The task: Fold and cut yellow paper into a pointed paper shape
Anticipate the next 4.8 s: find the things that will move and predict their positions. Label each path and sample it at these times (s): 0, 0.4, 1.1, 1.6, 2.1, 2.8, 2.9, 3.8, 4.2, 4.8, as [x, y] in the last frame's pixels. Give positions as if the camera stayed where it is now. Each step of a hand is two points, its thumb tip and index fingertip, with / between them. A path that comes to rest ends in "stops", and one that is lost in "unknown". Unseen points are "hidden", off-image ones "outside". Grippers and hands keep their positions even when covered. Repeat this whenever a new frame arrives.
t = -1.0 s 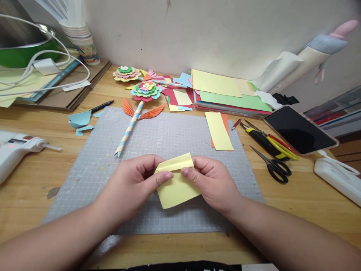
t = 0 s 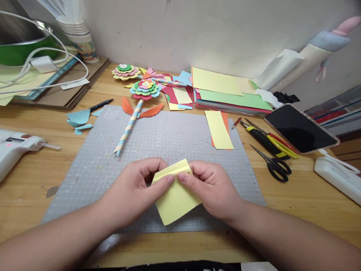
folded yellow paper square: [176, 193] [175, 194] [176, 213] [177, 226] [174, 237] [170, 188] [172, 198] [166, 198] [166, 191] [173, 192]
left hand: [178, 174]/[170, 189] [178, 174]/[169, 187] [179, 188]/[170, 196] [175, 200]/[166, 209] [175, 203]/[155, 213] [173, 176]/[164, 187] [175, 184]/[164, 197] [169, 174]/[160, 193] [168, 168]/[157, 182] [171, 168]/[162, 185]
right hand: [176, 174]/[177, 185] [176, 176]/[174, 183] [172, 191]/[179, 199] [169, 200]/[184, 209] [165, 218]/[187, 221] [180, 179]/[179, 185] [178, 186]/[179, 189] [185, 183]/[191, 192] [181, 182]/[182, 182] [175, 175]/[171, 174]

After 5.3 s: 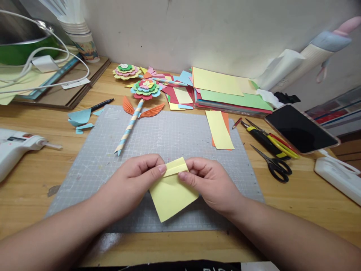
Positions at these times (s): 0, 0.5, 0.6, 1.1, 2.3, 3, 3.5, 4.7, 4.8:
folded yellow paper square: [173, 191] [171, 194] [172, 195] [178, 199] [180, 155] [190, 163] [187, 164] [190, 163] [191, 166]
left hand: [173, 167]/[163, 183] [172, 168]/[164, 183] [173, 168]/[165, 183] [178, 176]/[170, 188] [171, 163]/[154, 150] [173, 172]/[167, 172] [176, 174]/[160, 175] [179, 173]/[170, 170] [181, 173]/[173, 178]
right hand: [176, 174]/[172, 176] [174, 178]/[174, 180] [175, 178]/[176, 182] [178, 176]/[183, 185] [181, 172]/[173, 164] [176, 172]/[174, 177] [173, 173]/[167, 182] [174, 173]/[172, 184] [175, 173]/[173, 185]

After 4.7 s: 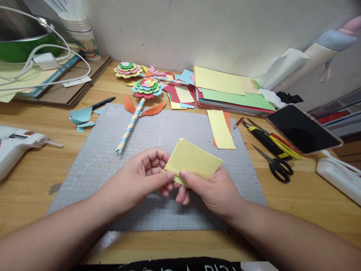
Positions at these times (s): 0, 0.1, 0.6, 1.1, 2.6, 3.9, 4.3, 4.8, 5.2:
folded yellow paper square: [192, 162] [193, 165] [192, 172] [193, 167] [189, 167] [176, 210] [176, 205] [176, 200] [178, 201]
left hand: [181, 173]/[172, 169] [182, 173]/[174, 177] [178, 175]/[173, 180] [180, 173]/[171, 179] [175, 178]/[170, 180] [167, 191]/[166, 191] [176, 185]/[170, 186] [181, 183]/[173, 184] [180, 178]/[171, 190]
right hand: [175, 172]/[173, 183] [176, 173]/[174, 184] [177, 180]/[178, 192] [175, 177]/[174, 191] [173, 177]/[172, 193] [170, 191]/[176, 196] [173, 178]/[176, 182] [173, 176]/[177, 181] [176, 177]/[183, 182]

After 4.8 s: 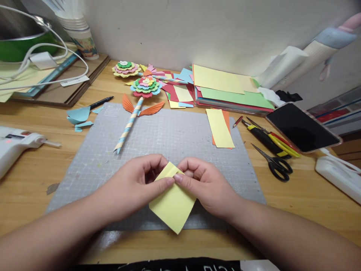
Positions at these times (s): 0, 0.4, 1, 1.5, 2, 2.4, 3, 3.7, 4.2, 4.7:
folded yellow paper square: [174, 199] [176, 200] [176, 200] [177, 203] [177, 212] [177, 215] [177, 214] [177, 219] [174, 232] [176, 201]
left hand: [179, 182]/[172, 183] [178, 177]/[170, 189] [178, 183]/[172, 186] [179, 183]/[174, 184] [179, 192]/[168, 196] [177, 186]/[167, 192] [178, 183]/[171, 188] [177, 190]/[163, 203] [176, 184]/[162, 202] [180, 177]/[175, 186]
right hand: [171, 175]/[176, 181] [174, 176]/[181, 181] [174, 175]/[180, 180] [174, 177]/[182, 180] [173, 187]/[181, 188] [169, 190]/[182, 191] [173, 186]/[182, 189] [174, 189]/[182, 194] [172, 203]/[183, 206] [179, 178]/[185, 184]

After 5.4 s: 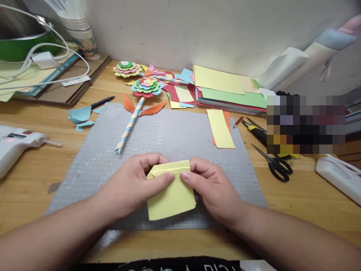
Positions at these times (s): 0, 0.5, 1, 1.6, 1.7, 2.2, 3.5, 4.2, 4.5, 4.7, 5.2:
folded yellow paper square: [171, 192] [172, 198] [172, 197] [166, 192] [167, 194] [168, 212] [174, 198] [166, 192] [176, 160] [177, 159] [170, 150]
left hand: [179, 178]/[171, 179] [172, 188]/[167, 196] [174, 187]/[167, 197] [174, 179]/[164, 182] [176, 180]/[166, 184] [171, 192]/[169, 194] [169, 179]/[162, 190] [161, 164]/[153, 176] [161, 149]/[157, 159] [168, 163]/[163, 168] [162, 161]/[161, 166]
right hand: [181, 173]/[182, 182] [179, 187]/[181, 193] [183, 187]/[188, 198] [180, 184]/[181, 187] [176, 184]/[182, 193] [175, 192]/[193, 204] [181, 180]/[183, 185] [190, 171]/[192, 177] [191, 158]/[187, 153] [186, 158]/[189, 142] [184, 168]/[181, 158]

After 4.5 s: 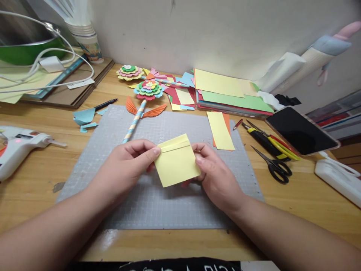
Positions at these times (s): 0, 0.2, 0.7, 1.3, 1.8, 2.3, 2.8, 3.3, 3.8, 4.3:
folded yellow paper square: [177, 160] [179, 159] [171, 151] [176, 161] [176, 162] [179, 157] [176, 156] stops
left hand: [163, 149]/[159, 159] [170, 164]/[165, 169] [164, 161]/[163, 166] [176, 177]/[172, 179] [176, 177]/[173, 188] [178, 180]/[175, 184] [179, 174]/[176, 186] [178, 174]/[172, 187] [176, 179]/[172, 186] [182, 184]/[178, 187]
right hand: [192, 158]/[188, 154] [187, 158]/[190, 143] [186, 168]/[182, 159] [180, 179]/[175, 182] [181, 180]/[177, 185] [179, 175]/[197, 148] [178, 173]/[176, 169] [175, 174]/[174, 176] [174, 181]/[173, 177] [175, 176]/[177, 189]

